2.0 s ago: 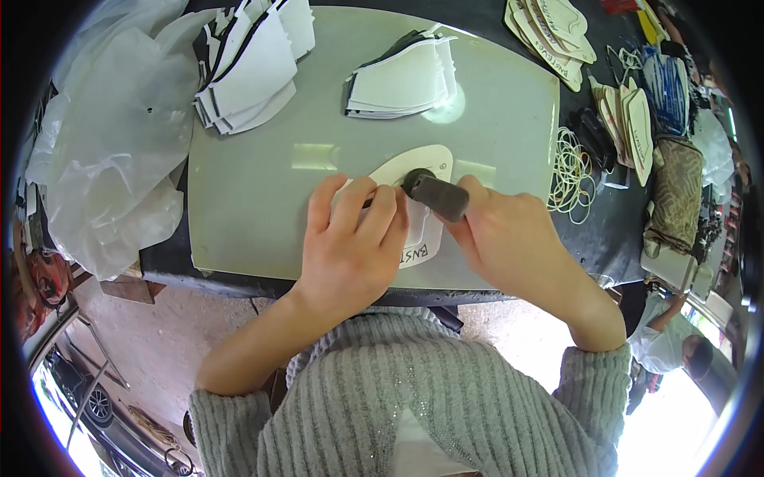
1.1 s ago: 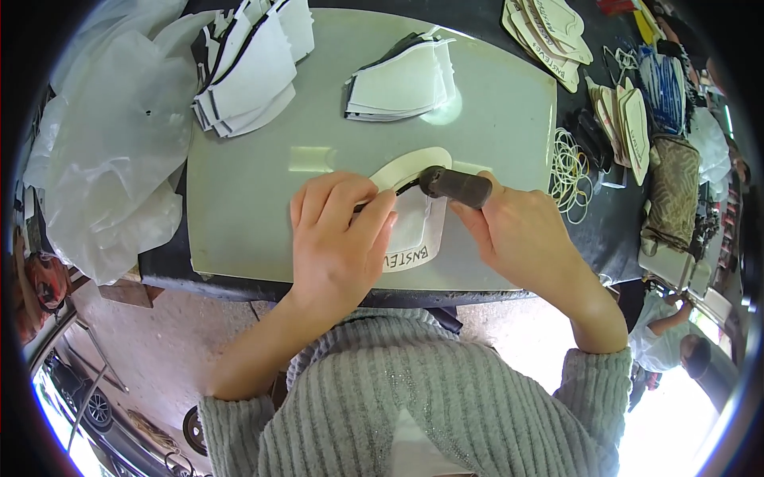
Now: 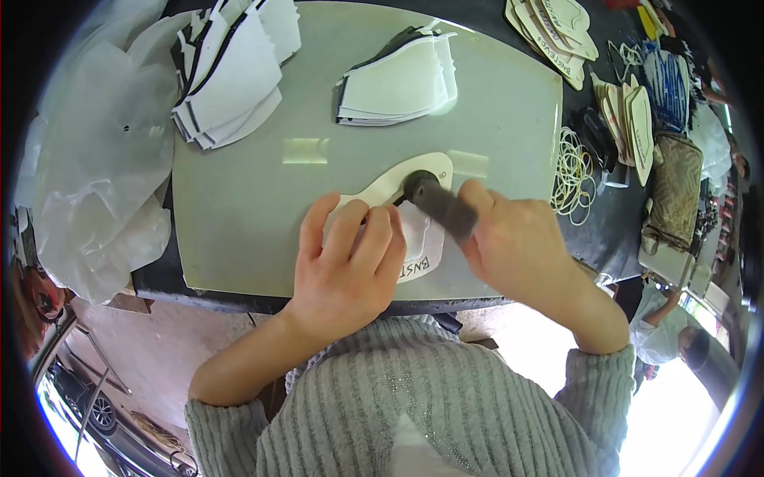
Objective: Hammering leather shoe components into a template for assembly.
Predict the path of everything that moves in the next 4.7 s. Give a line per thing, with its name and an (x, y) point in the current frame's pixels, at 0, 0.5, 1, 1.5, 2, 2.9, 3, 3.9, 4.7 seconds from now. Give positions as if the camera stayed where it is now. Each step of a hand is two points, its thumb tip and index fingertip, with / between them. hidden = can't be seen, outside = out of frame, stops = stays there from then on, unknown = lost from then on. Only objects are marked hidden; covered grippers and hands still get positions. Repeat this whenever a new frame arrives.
cobbler's hammer with wooden handle: (442, 205) (443, 202) (447, 212) (458, 212) (425, 218) (413, 235) (414, 237) (429, 225) (436, 204)
cream cardboard template with lettering: (401, 219) (396, 220) (395, 223) (396, 224) (393, 224) (385, 231) (385, 232) (380, 241) (389, 234)
white leather piece with black edge: (403, 228) (396, 230) (396, 234) (395, 235) (392, 236) (380, 242) (380, 244) (378, 247) (386, 242)
left hand: (378, 240)/(386, 219) (373, 242)/(378, 219) (378, 241)/(380, 223) (363, 246)/(371, 229) (358, 244)/(365, 229) (346, 252)/(351, 233) (346, 251)/(351, 231) (342, 248)/(334, 246) (343, 246)/(347, 226)
right hand: (448, 215)/(483, 210) (446, 224)/(471, 215) (437, 236)/(470, 229) (443, 235)/(460, 221) (435, 240)/(466, 230) (423, 245)/(456, 226) (422, 250)/(454, 229) (396, 249)/(427, 235) (443, 224)/(466, 216)

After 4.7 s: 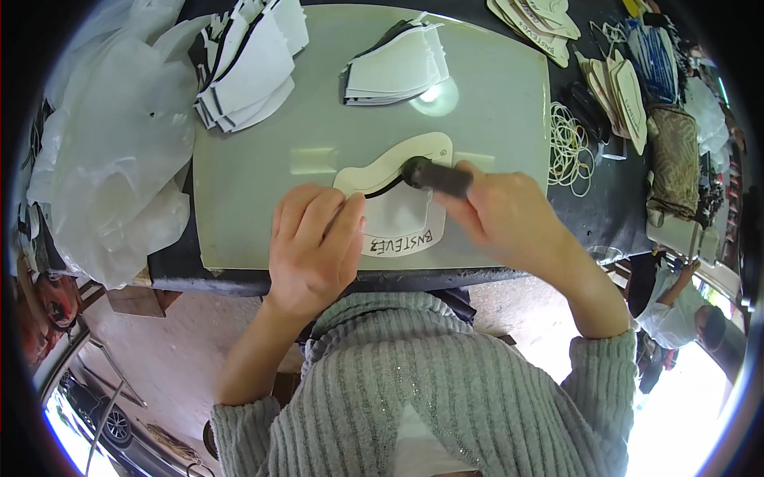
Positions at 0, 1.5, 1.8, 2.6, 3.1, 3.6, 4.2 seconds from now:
cobbler's hammer with wooden handle: (439, 178) (489, 180) (478, 179) (481, 178) (470, 173) (472, 171) (492, 171)
white leather piece with black edge: (395, 211) (408, 196) (407, 194) (273, 52) (240, 81) stops
white leather piece with black edge: (390, 67) (390, 67) (390, 67) (390, 67) (390, 67) (395, 57) (402, 32)
left hand: (355, 222)/(358, 201) (425, 203)/(389, 193) (410, 192)/(391, 191) (279, 72)/(260, 78) (377, 78)/(368, 57) (391, 82)/(361, 68) (359, 59)/(367, 48)
right hand: (447, 194)/(469, 187) (484, 163)/(458, 187) (480, 166)/(452, 178) (477, 166)/(449, 170) (470, 160)/(443, 166) (470, 159)/(445, 166) (484, 155)/(457, 160)

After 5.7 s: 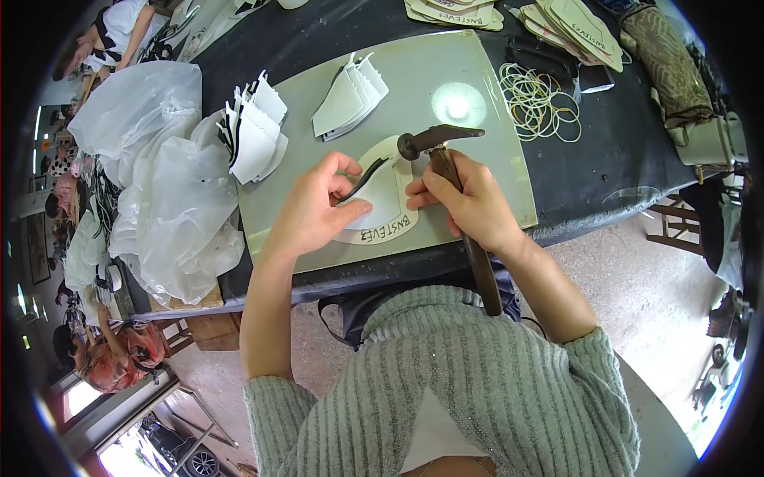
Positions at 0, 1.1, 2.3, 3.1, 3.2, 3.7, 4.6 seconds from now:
cobbler's hammer with wooden handle: (445, 173) (420, 179) (438, 131) (427, 149) (426, 148) (420, 163) (421, 160)
white leather piece with black edge: (372, 197) (372, 200) (370, 197) (370, 197) (370, 197) (378, 199) (390, 201)
left hand: (366, 208)/(355, 176) (358, 207)/(343, 195) (412, 264)/(394, 218) (390, 204)/(384, 178) (390, 203)/(385, 178) (383, 204)/(377, 183) (388, 211)/(382, 182)
right hand: (425, 171)/(428, 180) (404, 184)/(406, 186) (435, 151)/(445, 147) (434, 170)/(456, 157) (428, 166)/(450, 152) (431, 175)/(452, 161) (431, 175)/(453, 161)

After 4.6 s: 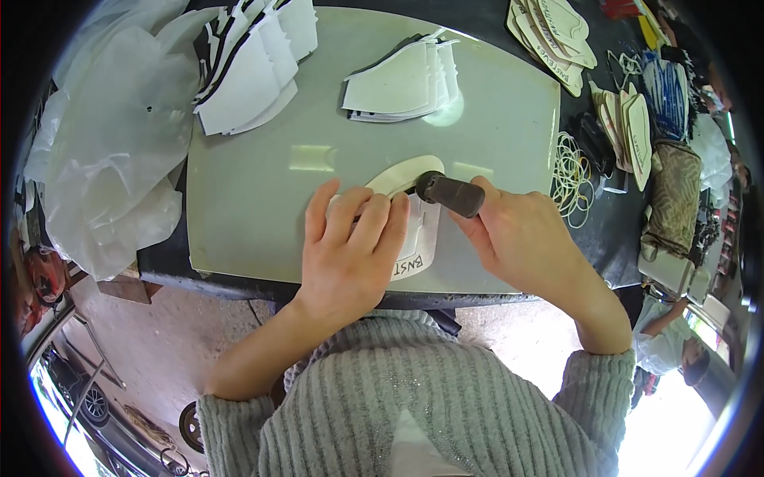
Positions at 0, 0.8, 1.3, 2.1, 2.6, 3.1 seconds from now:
cobbler's hammer with wooden handle: (451, 193) (460, 192) (442, 195) (432, 200) (435, 198) (425, 207)
left hand: (389, 233)/(398, 199) (388, 229)/(394, 204) (387, 230)/(393, 204) (381, 238)/(382, 213) (368, 240)/(371, 218) (372, 242)/(375, 217)
right hand: (457, 217)/(485, 212) (454, 217)/(486, 213) (446, 220)/(477, 216) (437, 227)/(469, 220) (436, 222)/(469, 216) (428, 230)/(461, 220)

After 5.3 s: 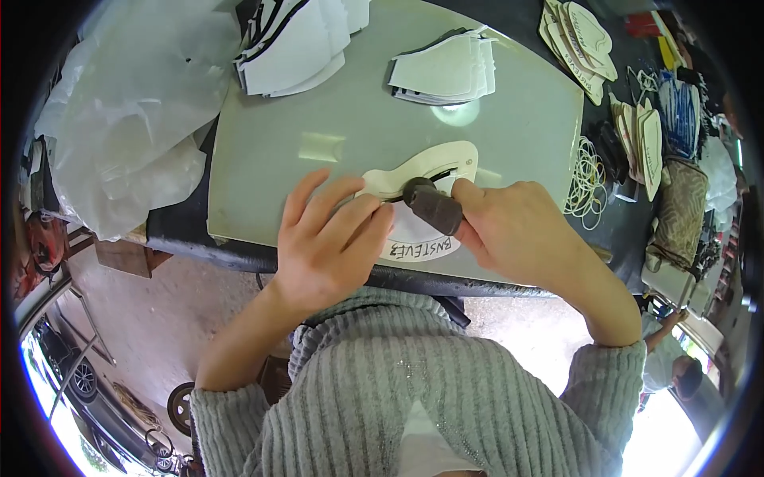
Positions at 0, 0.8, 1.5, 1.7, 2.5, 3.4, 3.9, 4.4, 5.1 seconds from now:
cobbler's hammer with wooden handle: (432, 205) (411, 212) (402, 199) (478, 146) (527, 153) (496, 189) (496, 188) (484, 172) (473, 194)
white leather piece with black edge: (414, 215) (409, 217) (406, 221) (417, 211) (409, 209) (420, 204) (425, 204) stops
left hand: (379, 225)/(389, 208) (378, 228)/(376, 208) (376, 226)/(370, 211) (375, 226)/(383, 202) (361, 218)/(372, 202) (423, 166)/(415, 156) (425, 157)/(426, 154) (398, 227)/(428, 186) (402, 220)/(430, 181)
right hand: (445, 220)/(476, 209) (420, 227)/(456, 214) (412, 217)/(447, 207) (460, 175)/(485, 173) (509, 170)/(513, 175) (484, 180)/(454, 192) (490, 170)/(454, 184) (486, 196)/(508, 196) (485, 207)/(508, 200)

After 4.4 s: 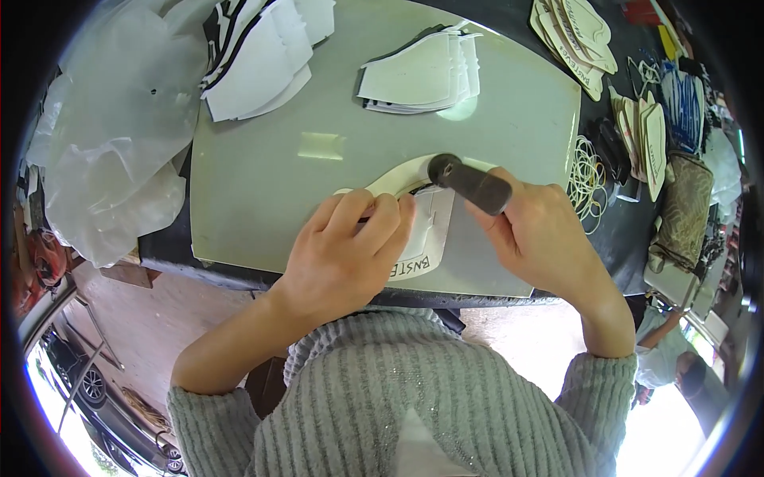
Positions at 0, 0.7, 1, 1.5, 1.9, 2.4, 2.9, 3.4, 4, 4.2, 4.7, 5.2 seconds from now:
cobbler's hammer with wooden handle: (470, 184) (457, 208) (489, 176) (436, 179) (433, 179) (475, 152) (477, 169) (476, 186) (481, 178) (441, 182) (462, 174) (514, 178)
left hand: (380, 244)/(409, 202) (385, 237)/(411, 196) (383, 233)/(408, 199) (402, 202)/(389, 193) (393, 188)/(389, 179) (385, 219)/(404, 186) (384, 228)/(405, 198) (385, 236)/(395, 202) (389, 232)/(396, 201) (370, 240)/(381, 213) (397, 224)/(403, 201) (428, 204)/(428, 185)
right hand: (472, 210)/(497, 208) (470, 222)/(495, 214) (481, 204)/(502, 201) (448, 210)/(464, 195) (433, 203)/(453, 198) (471, 183)/(497, 182) (471, 201)/(503, 195) (479, 214)/(501, 205) (460, 203)/(488, 200) (451, 208)/(473, 199) (468, 194)/(482, 188) (508, 172)/(494, 199)

